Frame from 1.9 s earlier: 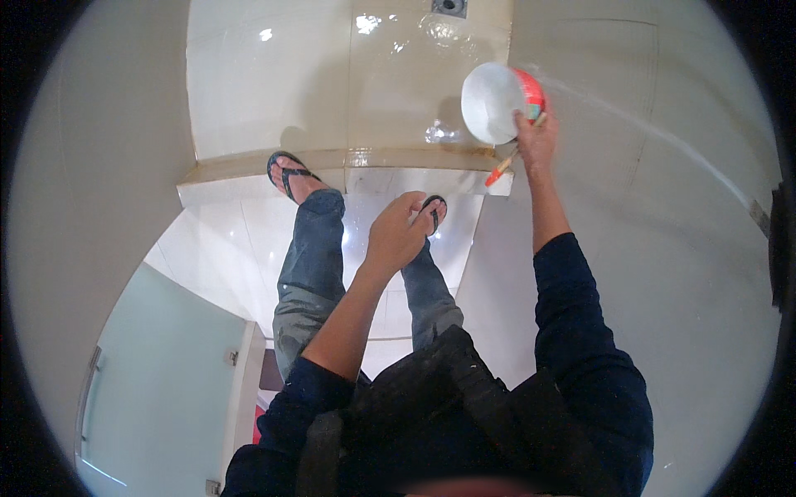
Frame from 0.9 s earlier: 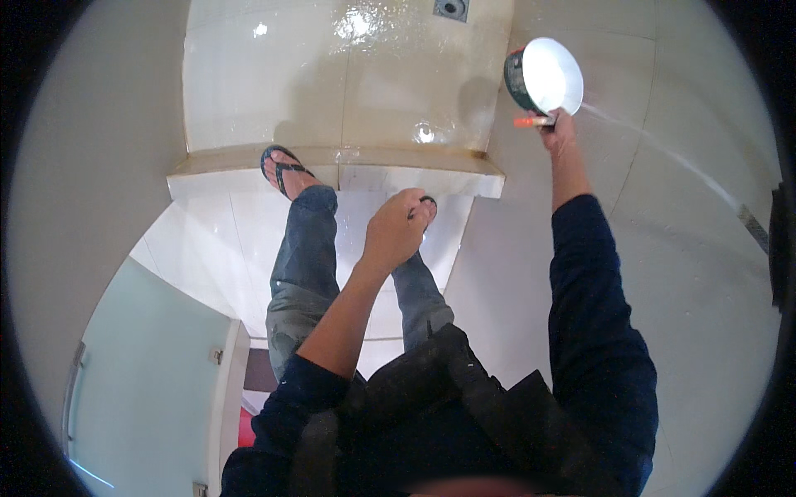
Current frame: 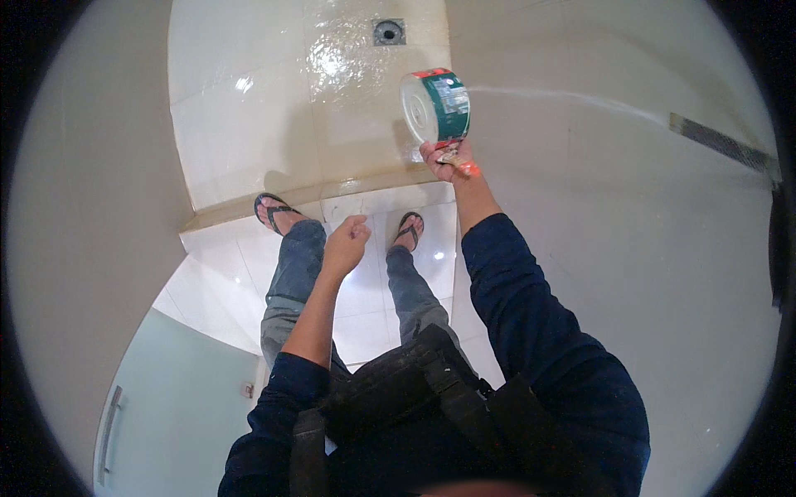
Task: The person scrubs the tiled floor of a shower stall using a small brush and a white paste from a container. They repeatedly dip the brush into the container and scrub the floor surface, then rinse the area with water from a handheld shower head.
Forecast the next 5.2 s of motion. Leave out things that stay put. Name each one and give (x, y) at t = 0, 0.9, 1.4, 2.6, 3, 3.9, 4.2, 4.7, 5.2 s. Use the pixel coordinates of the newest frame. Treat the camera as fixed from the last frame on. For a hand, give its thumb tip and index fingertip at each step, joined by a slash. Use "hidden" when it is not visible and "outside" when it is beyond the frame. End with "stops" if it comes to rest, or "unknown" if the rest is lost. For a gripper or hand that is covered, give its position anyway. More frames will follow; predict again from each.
red and green plastic tub with white interior: (437, 107) (470, 82) (510, 101) (520, 78) (532, 87) (388, 174) (427, 156) (450, 235) (449, 195)
small paintbrush with orange-tipped handle: (455, 162) (536, 134) (545, 133) (516, 92) (525, 102) (413, 167) (482, 163) (457, 185) (439, 201)
left hand: (367, 230)/(362, 219) (470, 111)/(421, 84) (509, 135)/(467, 106) (513, 106)/(480, 79) (521, 120)/(485, 86) (343, 218)/(327, 209) (316, 374)/(221, 257) (370, 246)/(350, 169) (281, 294)/(279, 287)
right hand: (451, 130)/(431, 132) (568, 75)/(552, 66) (563, 50)/(550, 50) (727, 190)/(731, 171) (747, 185)/(766, 165) (397, 173)/(393, 164) (468, 158)/(461, 151) (431, 196)/(434, 182) (438, 215)/(434, 195)

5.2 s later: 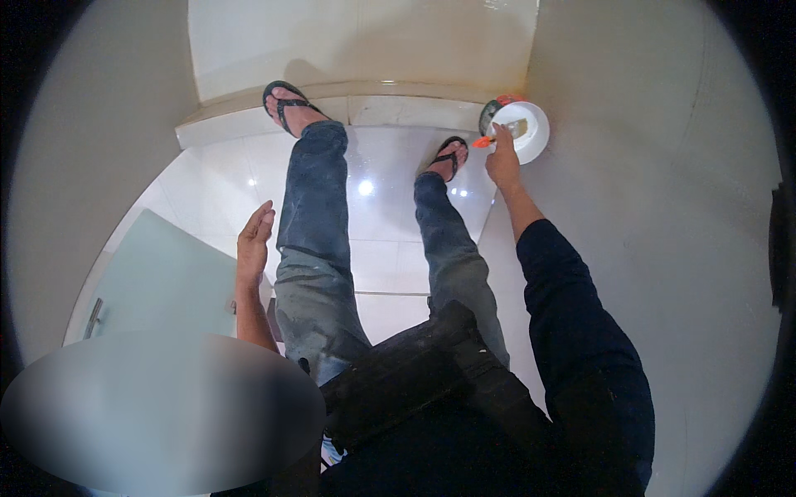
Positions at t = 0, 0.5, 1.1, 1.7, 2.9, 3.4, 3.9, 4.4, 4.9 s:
left hand: (269, 213)/(270, 203) (296, 255)/(304, 245) (296, 255)/(305, 246) (298, 248)/(305, 249) (293, 253)/(301, 255) (296, 253)/(308, 253) (298, 280)/(316, 276) (360, 258)/(362, 253) (378, 213)/(387, 214)
right hand: (495, 151)/(497, 125) (340, 206)/(343, 205) (346, 226)/(348, 220) (356, 221)/(357, 214) (325, 220)/(328, 212) (334, 219)/(340, 219) (331, 252)/(338, 249) (499, 220)/(495, 213) (450, 207)/(444, 209)

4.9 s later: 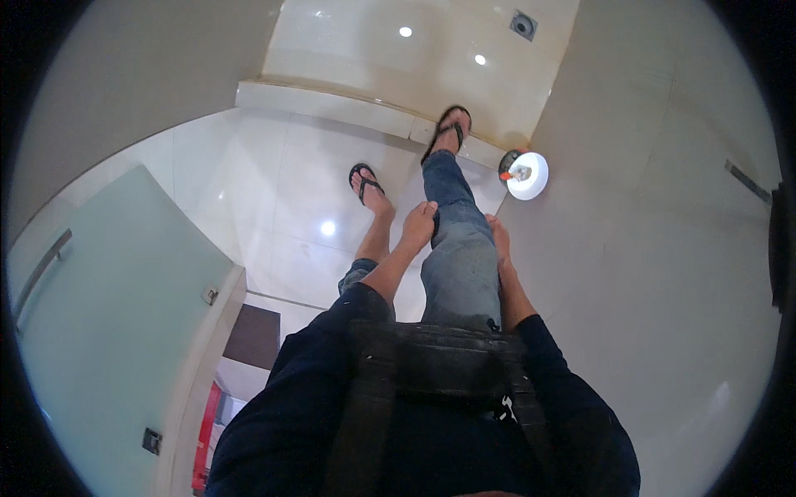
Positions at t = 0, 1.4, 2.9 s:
left hand: (436, 204)/(435, 210) (423, 211)/(424, 215) (424, 217)/(429, 220)
right hand: (488, 212)/(479, 215) (487, 226)/(477, 232) (486, 219)/(477, 221)

